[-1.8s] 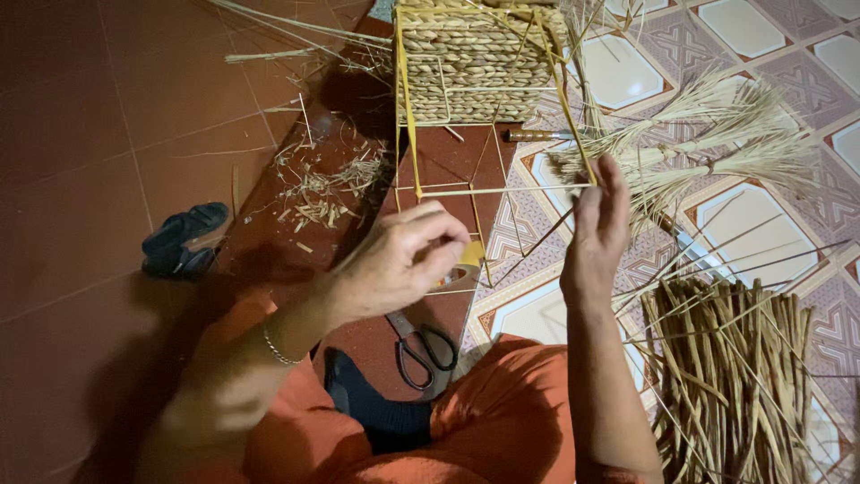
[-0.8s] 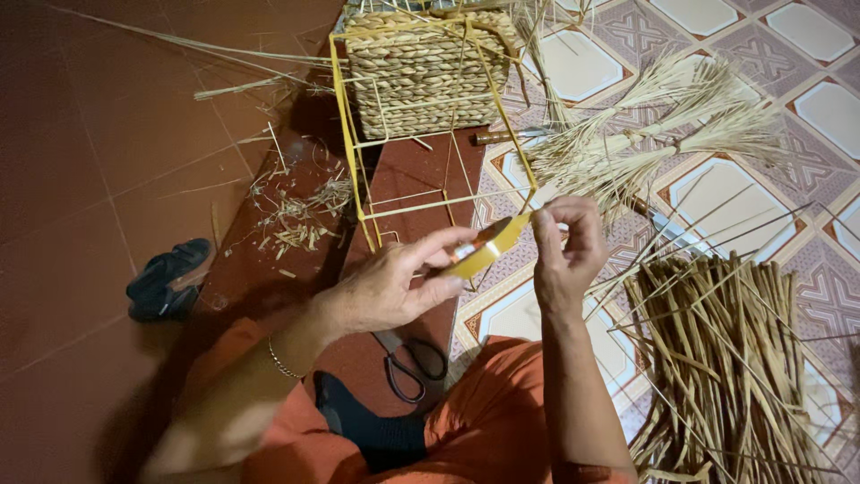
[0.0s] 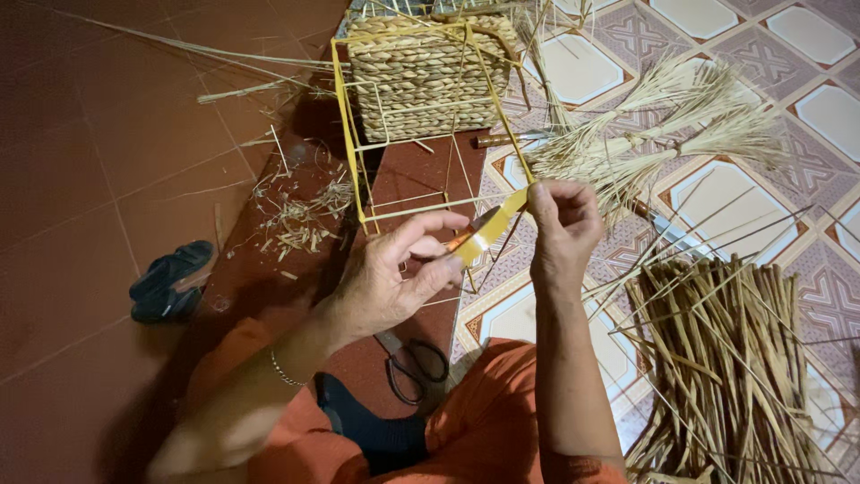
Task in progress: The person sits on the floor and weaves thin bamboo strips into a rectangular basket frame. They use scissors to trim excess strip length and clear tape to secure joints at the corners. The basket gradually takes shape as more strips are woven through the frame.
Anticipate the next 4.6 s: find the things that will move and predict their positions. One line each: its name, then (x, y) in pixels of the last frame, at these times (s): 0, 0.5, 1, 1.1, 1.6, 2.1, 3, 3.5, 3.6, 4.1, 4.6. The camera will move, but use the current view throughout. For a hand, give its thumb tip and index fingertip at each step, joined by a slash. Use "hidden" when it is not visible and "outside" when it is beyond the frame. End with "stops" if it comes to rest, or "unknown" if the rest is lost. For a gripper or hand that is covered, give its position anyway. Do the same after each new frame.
roll of yellowish tape: (464, 245) (387, 239) (308, 224) (308, 225) hidden hidden hidden hidden hidden hidden hidden
left hand: (458, 262)/(466, 222) (417, 231)/(423, 226) (355, 218)/(319, 227) (351, 220)/(313, 224) (361, 213)/(363, 203) (383, 221)/(358, 220) (396, 214)/(385, 216) (405, 213)/(392, 215) (405, 213)/(394, 214) (411, 215)/(396, 215) (405, 212)/(388, 211)
right hand: (537, 190)/(547, 190) (537, 189)/(556, 185) (533, 188)/(551, 185) (532, 188)/(550, 185) (529, 193)/(527, 184) (515, 192)/(514, 184) (534, 159)/(540, 154) (462, 195)/(467, 184) (458, 187)/(468, 183) (465, 195)/(494, 182) (485, 185)/(520, 169)

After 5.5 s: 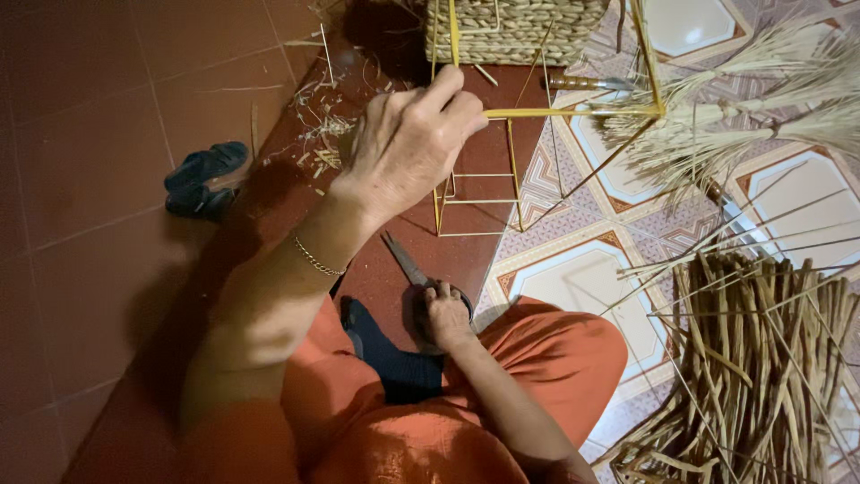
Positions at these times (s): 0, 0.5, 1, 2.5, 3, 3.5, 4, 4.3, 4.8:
yellow wire basket frame: (524, 87) (519, 70) (511, 64) (499, 61) stops
roll of yellowish tape: hidden hidden hidden (396, 158) (395, 160) (391, 160) (389, 167) (351, 174) (417, 166)
black-handled scissors: (425, 286) (424, 290) (432, 289) (459, 207) (450, 210) (451, 208) (454, 203) (436, 243) (409, 289)
left hand: (482, 117)/(460, 118) (443, 109)/(452, 71) (442, 106)/(441, 83) (439, 108)/(431, 102) (434, 106)/(431, 108) (430, 106)/(423, 106) (429, 122)/(424, 124) (392, 147)/(386, 142) (443, 148)/(439, 154)
right hand: (429, 312)/(429, 291) (440, 313)/(450, 289) (436, 303)/(444, 286) (486, 236)/(467, 226) (477, 233)/(458, 202) (487, 224)/(456, 196) (476, 213)/(464, 217) (438, 262)/(439, 241) (417, 310)/(426, 273)

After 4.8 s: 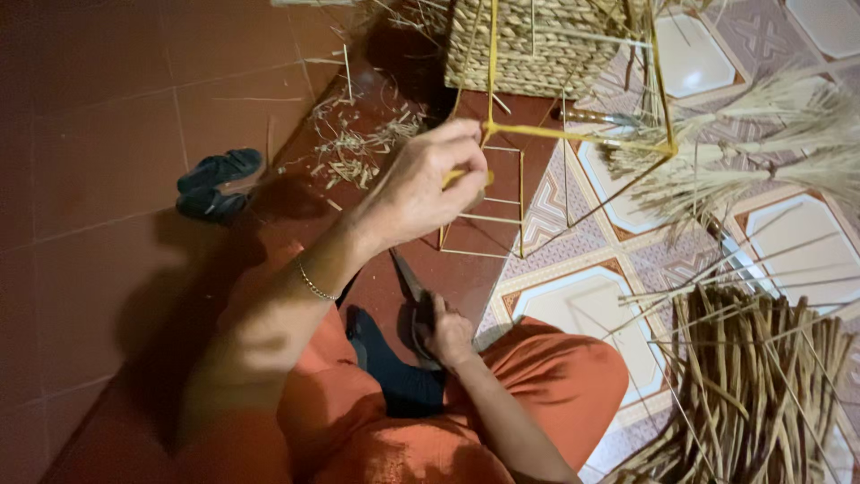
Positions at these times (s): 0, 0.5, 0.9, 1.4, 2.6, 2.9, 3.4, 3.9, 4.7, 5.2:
yellow wire basket frame: (551, 110) (551, 110) (539, 116) (514, 115) (595, 131) stops
roll of yellowish tape: (454, 188) (459, 183) (412, 167) (377, 144) (441, 188) (486, 173) (495, 176) (525, 125) (489, 122) (485, 121)
left hand: (481, 174)/(476, 180) (485, 163)/(477, 166) (434, 138)/(428, 136) (399, 100)/(397, 110) (464, 150)/(470, 149) (502, 158)/(508, 148) (522, 175)/(525, 143) (473, 161)/(490, 152) (554, 78)/(534, 77) (556, 76)/(551, 77)
right hand: (423, 329)/(436, 294) (438, 324)/(438, 311) (623, 212)/(632, 198) (614, 67)/(601, 75) (567, 114)/(562, 88) (544, 155)/(549, 140) (536, 157)/(555, 157) (618, 78)/(616, 82) (691, 45)/(695, 42) (670, 51)/(677, 48)

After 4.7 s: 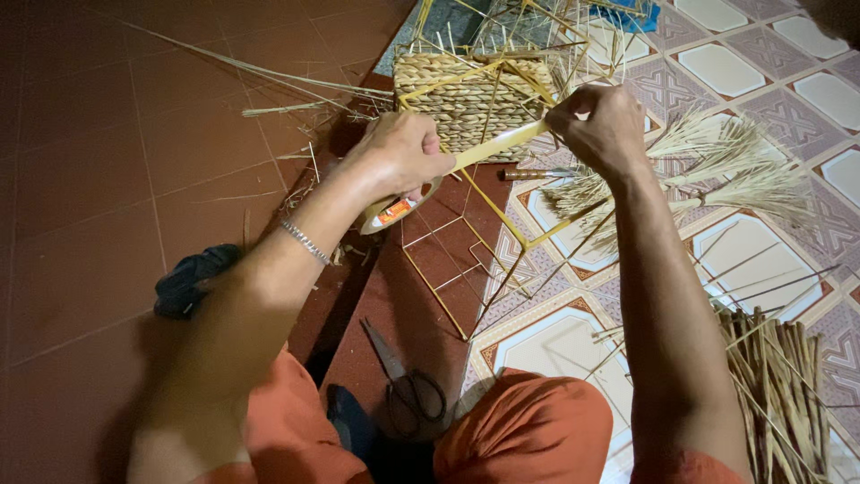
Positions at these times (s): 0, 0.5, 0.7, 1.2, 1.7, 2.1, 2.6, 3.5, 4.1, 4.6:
roll of yellowish tape: (399, 202) (399, 201) (401, 202) (390, 206) hidden hidden hidden (424, 211) (431, 210) (437, 209)
left hand: (444, 162)/(427, 163) (447, 159)/(446, 160) (448, 161)/(448, 163) (438, 165)/(451, 172) (448, 161)/(447, 160) (449, 153)/(453, 157) (454, 159)/(455, 170) (455, 159)/(449, 169) (454, 154)/(447, 164) (466, 159)/(456, 126)
right hand: (551, 122)/(554, 119) (541, 127)/(546, 123) (540, 126)/(544, 126) (534, 125)/(546, 135) (531, 122)/(523, 124) (525, 134)/(533, 135) (507, 143)/(500, 137) (525, 132)/(531, 113) (533, 123)/(540, 116) (544, 134)/(552, 92)

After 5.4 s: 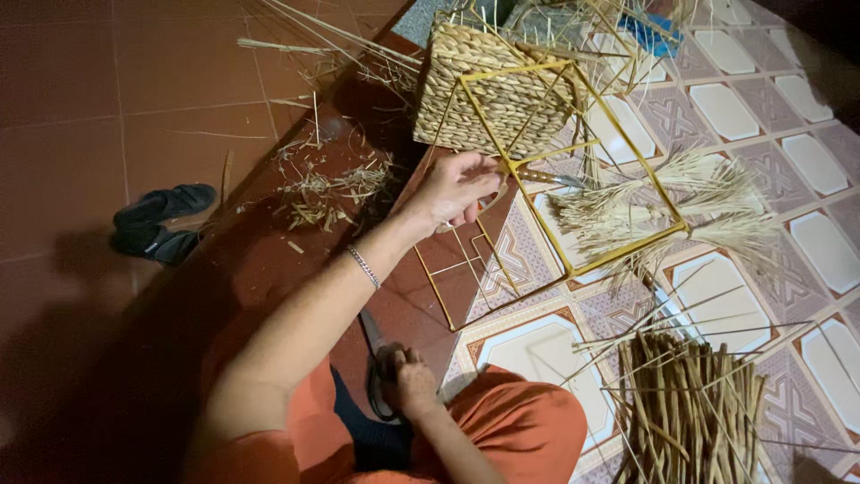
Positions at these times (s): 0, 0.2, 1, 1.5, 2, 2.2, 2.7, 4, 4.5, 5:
yellow wire basket frame: (544, 195) (545, 194) (544, 191) (544, 191) (544, 191) (544, 191) (544, 191) (550, 213) (545, 211) (522, 216)
roll of yellowish tape: (470, 202) (471, 199) (472, 203) (485, 202) (487, 213) (493, 213) (461, 227) (487, 239) (470, 245) (492, 355)
black-handled scissors: (380, 363) (380, 364) (521, 351) (557, 287) (539, 255) (543, 249) (542, 275) (406, 362) (444, 368) (444, 368)
left hand: (499, 179)/(500, 174) (496, 179)/(493, 176) (504, 174)/(503, 176) (511, 175)/(511, 180) (520, 174)/(517, 181) (516, 180)/(512, 185) (493, 211)/(488, 212) (506, 184)/(504, 189) (487, 205)/(497, 207) (493, 354)/(486, 359)
right hand: (384, 380)/(397, 351) (388, 382)/(396, 360) (542, 390)/(530, 340) (605, 298)/(605, 346) (577, 244)/(596, 312) (576, 231)/(600, 301) (568, 287)/(562, 304) (387, 395)/(399, 356) (464, 352)/(462, 354) (484, 339)/(486, 335)

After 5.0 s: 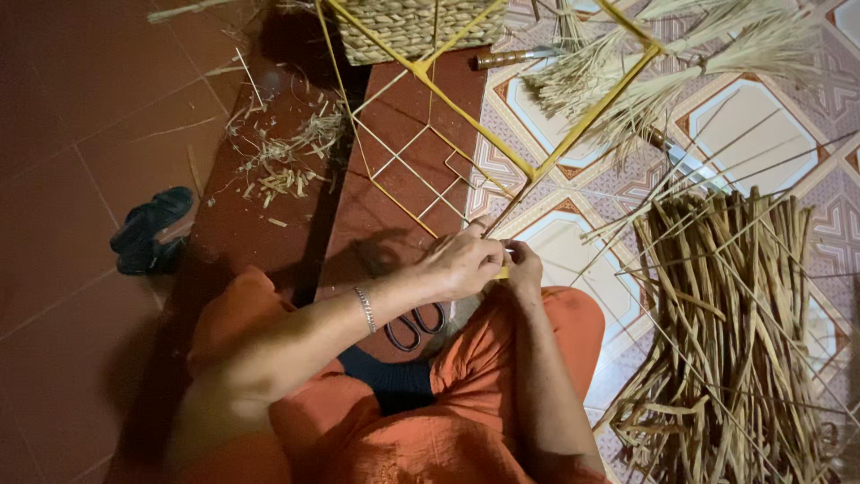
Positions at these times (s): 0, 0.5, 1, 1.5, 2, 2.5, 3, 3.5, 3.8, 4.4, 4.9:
yellow wire basket frame: (477, 101) (478, 102) (445, 124) (434, 121) (449, 126) stops
roll of yellowish tape: (492, 269) (481, 258) (387, 205) (376, 184) (362, 163) (414, 263) (458, 264) (472, 277) (485, 269) (488, 263) (476, 269)
left hand: (493, 268)/(486, 275) (488, 249)/(484, 251) (402, 147)/(404, 149) (377, 119)/(380, 127) (344, 102)/(346, 106) (429, 221)/(435, 226) (465, 265)/(472, 254) (475, 312)/(481, 253) (481, 288)/(493, 249) (485, 284)/(494, 246) (465, 282)/(478, 252)
right hand: (500, 245)/(502, 240) (513, 246)/(534, 236) (507, 248)/(496, 251) (534, 243)/(513, 263) (541, 200)/(523, 227) (581, 224)/(572, 209) (483, 266)/(485, 258) (529, 256)/(533, 261) (539, 242)/(544, 252) (535, 238)/(538, 245) (532, 239)/(549, 237)

